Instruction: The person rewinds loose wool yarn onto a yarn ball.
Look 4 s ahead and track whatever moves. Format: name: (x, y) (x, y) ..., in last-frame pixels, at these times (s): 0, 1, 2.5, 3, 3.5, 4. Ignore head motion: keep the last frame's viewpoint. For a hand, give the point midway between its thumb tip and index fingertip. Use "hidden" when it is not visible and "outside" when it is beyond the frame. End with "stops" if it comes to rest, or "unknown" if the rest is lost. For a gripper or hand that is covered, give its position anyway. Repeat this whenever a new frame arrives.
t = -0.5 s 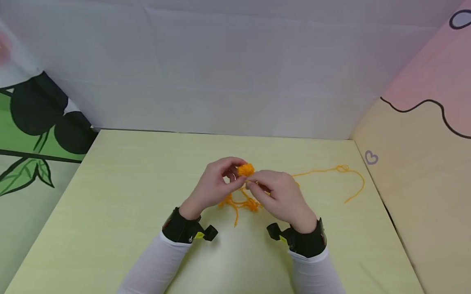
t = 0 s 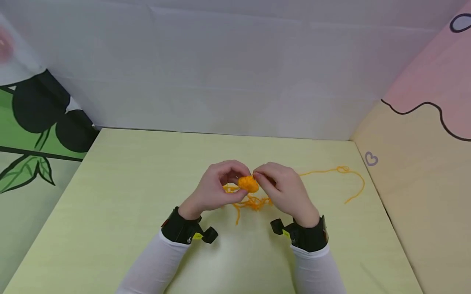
orange yarn ball: (249, 185) (247, 194) (249, 197) (233, 170) (244, 185) (240, 195)
loose orange yarn: (256, 203) (253, 212) (252, 212) (248, 212) (249, 211) (248, 215)
left hand: (241, 185) (239, 194) (241, 194) (225, 170) (237, 185) (235, 190)
right hand: (247, 179) (247, 185) (246, 183) (233, 194) (243, 189) (239, 187)

